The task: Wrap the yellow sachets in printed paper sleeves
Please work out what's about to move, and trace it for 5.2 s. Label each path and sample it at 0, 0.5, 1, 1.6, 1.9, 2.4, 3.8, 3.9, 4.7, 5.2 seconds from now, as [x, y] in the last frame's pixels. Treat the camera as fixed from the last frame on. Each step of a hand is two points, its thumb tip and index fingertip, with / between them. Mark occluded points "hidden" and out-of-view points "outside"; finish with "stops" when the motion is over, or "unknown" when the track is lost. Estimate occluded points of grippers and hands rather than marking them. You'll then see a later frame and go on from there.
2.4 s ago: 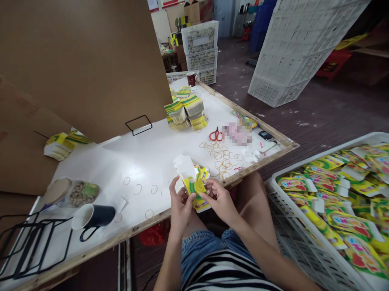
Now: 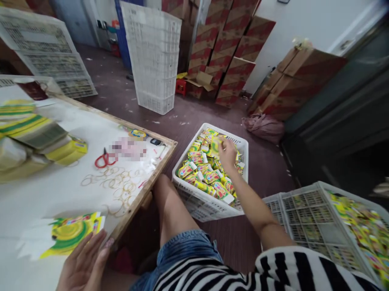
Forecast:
yellow printed paper sleeve: [68, 234] [68, 234] [68, 234] [67, 264] outside [89, 255] [119, 267] [117, 266] [114, 264] [160, 191]
right hand: [220, 144]/[218, 140] [209, 157]/[207, 158] [157, 175]/[155, 176] [89, 241]/[88, 231] [76, 276]/[86, 262] [100, 257]/[108, 247] [126, 247]/[115, 238] [124, 249]/[114, 239] [123, 244]/[113, 232] [167, 186]/[162, 185]

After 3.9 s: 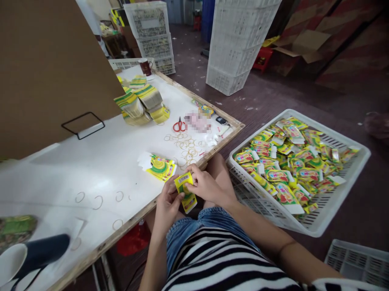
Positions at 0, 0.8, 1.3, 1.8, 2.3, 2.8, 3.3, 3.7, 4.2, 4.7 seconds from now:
yellow printed paper sleeve: [186, 192] [184, 189] [225, 157] hidden hidden hidden hidden hidden hidden hidden
yellow printed paper sleeve: [158, 166] [158, 166] [158, 166] [158, 166] [161, 164] [160, 170] [164, 184] [169, 186] [174, 183] [180, 198]
left hand: [186, 192]/[178, 176] [184, 190]/[176, 174] [190, 179]/[177, 160] [167, 175]/[159, 164] [169, 182]/[168, 174] [168, 185]/[168, 176] [155, 185]/[158, 175] [166, 193]/[167, 181] [174, 184]/[163, 175] [177, 198]/[169, 179]
right hand: [189, 185]/[184, 175] [188, 182]/[183, 171] [233, 154]/[228, 152] [207, 163]/[205, 162] [168, 167]/[168, 161] [171, 169]/[169, 165] [170, 175]/[172, 171] [170, 186]/[170, 178] [177, 179]/[181, 178] [181, 181]/[178, 177]

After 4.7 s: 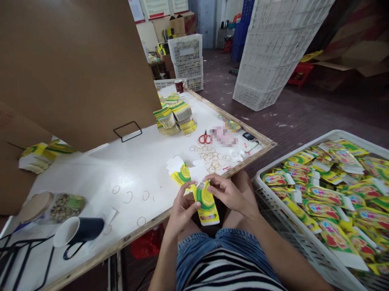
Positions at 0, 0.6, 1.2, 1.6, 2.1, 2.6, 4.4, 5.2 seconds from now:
yellow printed paper sleeve: [205, 203] [206, 203] [205, 198] [206, 197] [210, 198] [307, 165] hidden hidden
yellow printed paper sleeve: [181, 173] [181, 173] [181, 173] [181, 173] [181, 173] [181, 173] [193, 184] [204, 194]
left hand: [202, 203]/[194, 184] [204, 203]/[197, 184] [205, 199]/[199, 182] [206, 199]/[200, 182] [207, 198]/[200, 181] [195, 182]/[187, 170] [191, 186]/[189, 184] [201, 197]/[187, 178]
right hand: [207, 188]/[203, 184] [209, 186]/[201, 184] [207, 188]/[205, 181] [208, 190]/[205, 179] [207, 185]/[202, 179] [297, 164]/[296, 160] [198, 193]/[200, 186] [208, 194]/[207, 176]

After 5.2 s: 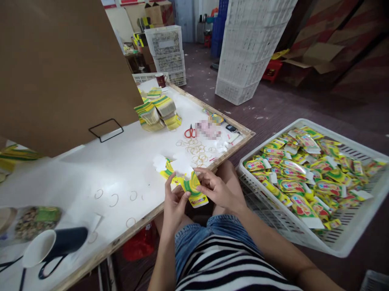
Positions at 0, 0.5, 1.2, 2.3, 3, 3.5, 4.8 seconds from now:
yellow printed paper sleeve: [192, 188] [199, 198] [208, 199] [215, 191] hidden hidden hidden
yellow printed paper sleeve: [166, 168] [166, 168] [166, 168] [166, 168] [166, 168] [171, 165] [187, 188]
left hand: [190, 190]/[174, 174] [197, 201]/[187, 190] [205, 197]/[199, 179] [214, 188]/[204, 174] [192, 173]/[182, 161] [186, 176]/[175, 164] [190, 184]/[189, 181]
right hand: [197, 187]/[194, 170] [202, 189]/[197, 181] [210, 181]/[204, 174] [215, 177]/[211, 174] [211, 169]/[210, 167] [178, 165]/[179, 163] [195, 185]/[188, 168]

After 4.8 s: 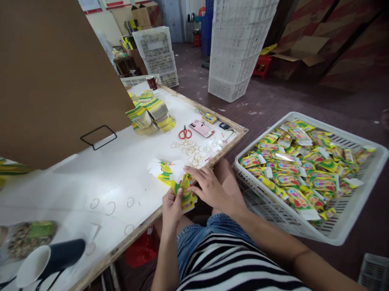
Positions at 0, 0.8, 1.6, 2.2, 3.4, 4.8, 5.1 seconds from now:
yellow printed paper sleeve: [184, 191] [186, 199] [189, 205] [194, 189] [204, 196] hidden hidden
white plastic basket of yellow sleeves: [305, 170] [305, 170] [305, 170] [305, 170] [305, 170] [290, 157] [304, 156]
left hand: [184, 187]/[184, 183] [191, 193]/[189, 194] [186, 194]/[194, 197] [193, 190]/[179, 177] [203, 196]/[196, 179] [241, 180]/[238, 174] [239, 184]/[237, 177]
right hand: [190, 187]/[182, 171] [192, 188]/[194, 188] [193, 195]/[193, 192] [199, 181]/[199, 170] [205, 187]/[200, 178] [323, 218]/[328, 220] [352, 217]/[361, 220]

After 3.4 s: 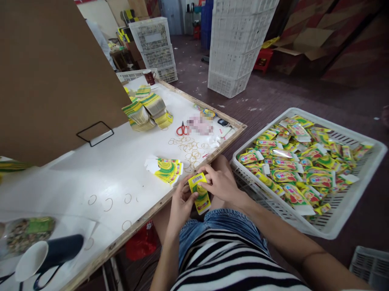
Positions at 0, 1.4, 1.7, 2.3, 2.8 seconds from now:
white plastic basket of yellow sleeves: [302, 166] [291, 153] [304, 152] [314, 157] [305, 158]
left hand: [200, 193]/[193, 176] [238, 177]/[235, 171] [236, 181]/[234, 174] [235, 178]/[236, 173] [266, 154]/[262, 148]
right hand: [202, 184]/[197, 175] [318, 214]/[322, 215] [346, 212]/[354, 215] outside [337, 195]/[330, 196]

